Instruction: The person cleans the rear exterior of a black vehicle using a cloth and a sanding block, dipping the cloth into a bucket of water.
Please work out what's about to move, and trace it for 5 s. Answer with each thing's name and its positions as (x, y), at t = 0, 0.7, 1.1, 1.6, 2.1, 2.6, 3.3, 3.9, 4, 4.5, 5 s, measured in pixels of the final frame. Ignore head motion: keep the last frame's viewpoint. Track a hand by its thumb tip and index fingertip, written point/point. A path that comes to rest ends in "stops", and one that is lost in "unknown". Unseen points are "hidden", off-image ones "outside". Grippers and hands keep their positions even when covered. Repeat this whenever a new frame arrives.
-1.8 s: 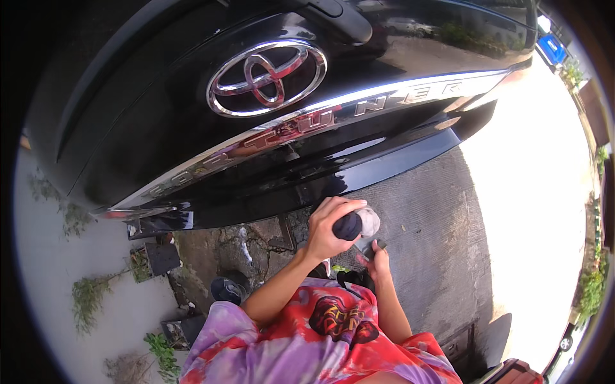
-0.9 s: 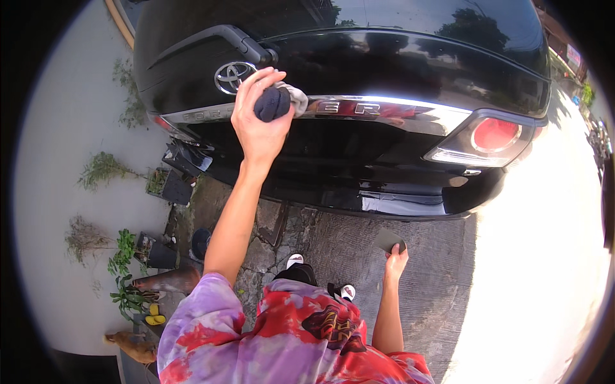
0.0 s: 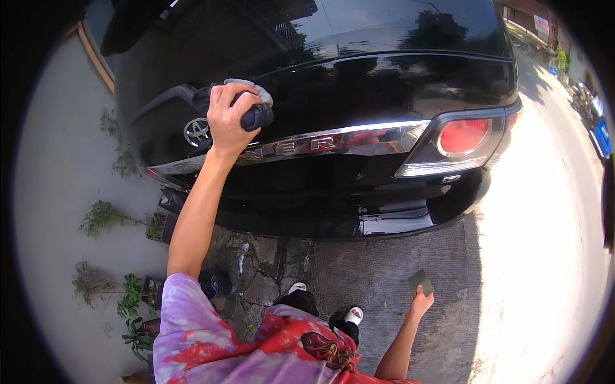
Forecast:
gray and black cloth: (254, 106) (356, 173) (288, 238) (345, 209) (477, 96) (512, 129) (178, 3) outside hidden hidden hidden
gray and yellow sanding block: (421, 283) (355, 260) (307, 220) (408, 227) (415, 269) (462, 296) (414, 69) (467, 77) (371, 81) (274, 105) (294, 102)
left hand: (253, 108)/(256, 100) (352, 174)/(358, 172) (263, 249)/(284, 213) (354, 225)/(349, 193) (468, 98)/(483, 87) (506, 133)/(514, 117) (194, 1)/outside outside unknown
right hand: (420, 284)/(421, 282) (350, 258)/(356, 252) (296, 230)/(300, 224) (410, 227)/(406, 211) (421, 267)/(428, 255) (464, 291)/(469, 298) (361, 96)/(386, 63) (443, 73)/(477, 68) (357, 93)/(393, 64) (293, 116)/(308, 75) (299, 115)/(310, 76)

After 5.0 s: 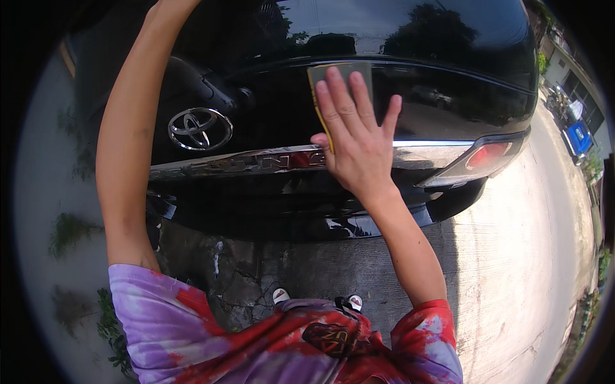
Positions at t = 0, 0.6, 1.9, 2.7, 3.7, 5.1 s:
gray and black cloth: hidden hidden (131, 29) (127, 34) (155, 23) hidden
gray and yellow sanding block: (341, 99) (328, 105) (290, 112) (425, 115) (407, 86) (386, 117)
left hand: outside outside (109, 37)/(121, 28) (113, 29)/(129, 26) (125, 26)/(138, 15) (116, 21)/(139, 6)
right hand: (344, 117)/(370, 70) (304, 139)/(305, 93) (279, 139)/(301, 87) (420, 109)/(441, 112) (351, 104)/(398, 74) (385, 156)/(357, 132)

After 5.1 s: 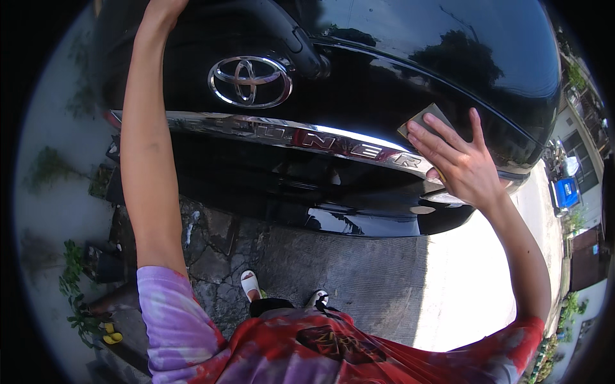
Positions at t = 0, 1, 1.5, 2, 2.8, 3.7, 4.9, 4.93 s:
gray and yellow sanding block: (427, 132) (344, 115) (519, 139) (530, 168) (377, 89) (379, 97) (499, 136) (534, 150)
right hand: (415, 164)/(399, 137) (354, 158)/(336, 124) (477, 147)/(496, 120) (504, 152)/(525, 147) (339, 112)/(360, 68) (367, 123)/(399, 86) (491, 141)/(516, 129) (495, 145)/(518, 131)

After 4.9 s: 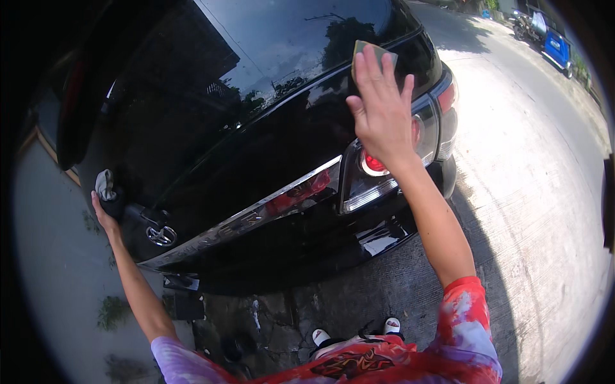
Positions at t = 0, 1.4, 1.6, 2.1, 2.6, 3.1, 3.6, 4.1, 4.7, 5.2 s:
gray and black cloth: (106, 189) (114, 173) (110, 178) (158, 86) (152, 74) (157, 79) (161, 85) (158, 86) (341, 99) (299, 53)
gray and yellow sanding block: (373, 65) (385, 94) (340, 97) (434, 43) (402, 74) (443, 44) (396, 87) (397, 47) (475, 96) (503, 191)
left hand: (91, 194)/(96, 186) (99, 184)/(102, 175) (94, 188)/(99, 178) (144, 85)/(138, 88) (142, 74)/(134, 81) (170, 54)/(163, 55) (148, 87)/(142, 78) (149, 88)/(139, 85) (341, 105)/(336, 93) (440, 59)/(439, 47)
right hand: (315, 123)/(324, 79) (345, 103)/(385, 80) (303, 126)/(337, 86) (424, 35)/(434, 32) (378, 93)/(394, 60) (426, 39)/(430, 32) (370, 99)/(393, 65) (374, 68)/(389, 36) (488, 95)/(468, 103) (514, 191)/(501, 194)

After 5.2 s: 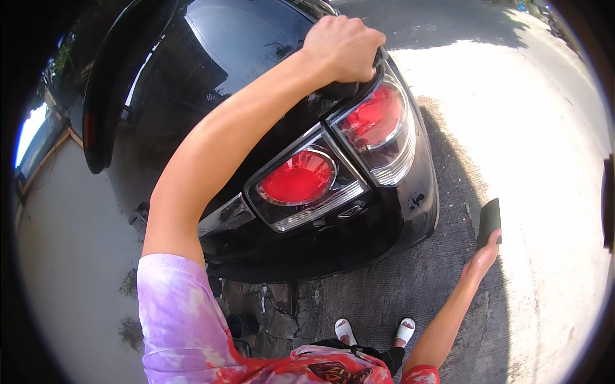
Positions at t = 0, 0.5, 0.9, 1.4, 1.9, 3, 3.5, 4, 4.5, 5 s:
gray and black cloth: (189, 118) (163, 91) (146, 108) (147, 110) (145, 114) (145, 118) (131, 133) (124, 143) (118, 165) (114, 185)
gray and yellow sanding block: (489, 225) (266, 128) (269, 117) (336, 76) (297, 91) (282, 103) (319, 88) (226, 135) (197, 207) (194, 204)
left hand: (367, 62)/(368, 46) (171, 90)/(156, 85) (151, 104)/(140, 103) (154, 107)/(141, 105) (150, 111)/(136, 111) (152, 116)/(138, 112) (136, 126)/(132, 119) (127, 145)/(119, 139) (142, 115)/(132, 114) (137, 140)/(126, 136)
right hand: (500, 228)/(488, 226) (232, 160)/(259, 117) (237, 146)/(271, 105) (303, 89)/(347, 65) (271, 125)/(288, 82) (256, 139)/(281, 95) (283, 94)/(328, 64) (213, 151)/(223, 120) (194, 227)/(186, 203) (196, 224)/(190, 193)

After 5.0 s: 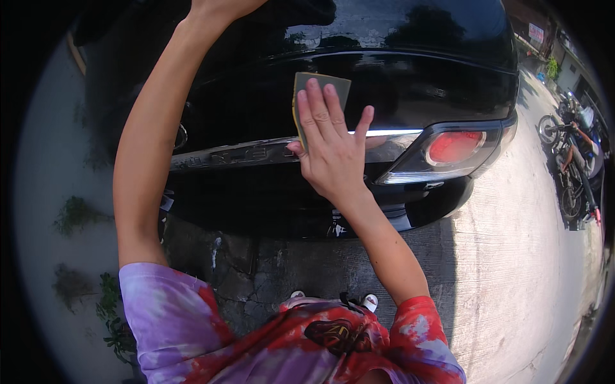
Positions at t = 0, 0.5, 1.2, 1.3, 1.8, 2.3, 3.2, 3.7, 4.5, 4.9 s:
gray and black cloth: (130, 28) (102, 63) hidden hidden hidden hidden (136, 45) (125, 57) (125, 59) (129, 51)
gray and yellow sanding block: (320, 104) (282, 100) (226, 133) (268, 121) (297, 113) (304, 91) (435, 81) (490, 89) (490, 83) (491, 82)
left hand: outside (103, 54)/(101, 49) (128, 43)/(136, 44) (122, 46)/(133, 47) (125, 39)/(138, 38) (138, 39)/(143, 37) (121, 51)/(128, 44) (113, 59)/(121, 53) (111, 66)/(117, 58) (113, 56)/(121, 50)
right hand: (299, 135)/(323, 84) (286, 143)/(263, 100) (247, 157)/(225, 140) (292, 146)/(262, 134) (319, 135)/(284, 127) (322, 131)/(285, 102) (507, 97)/(520, 98) (455, 80)/(483, 75) (458, 77)/(484, 68) (465, 81)/(491, 76)

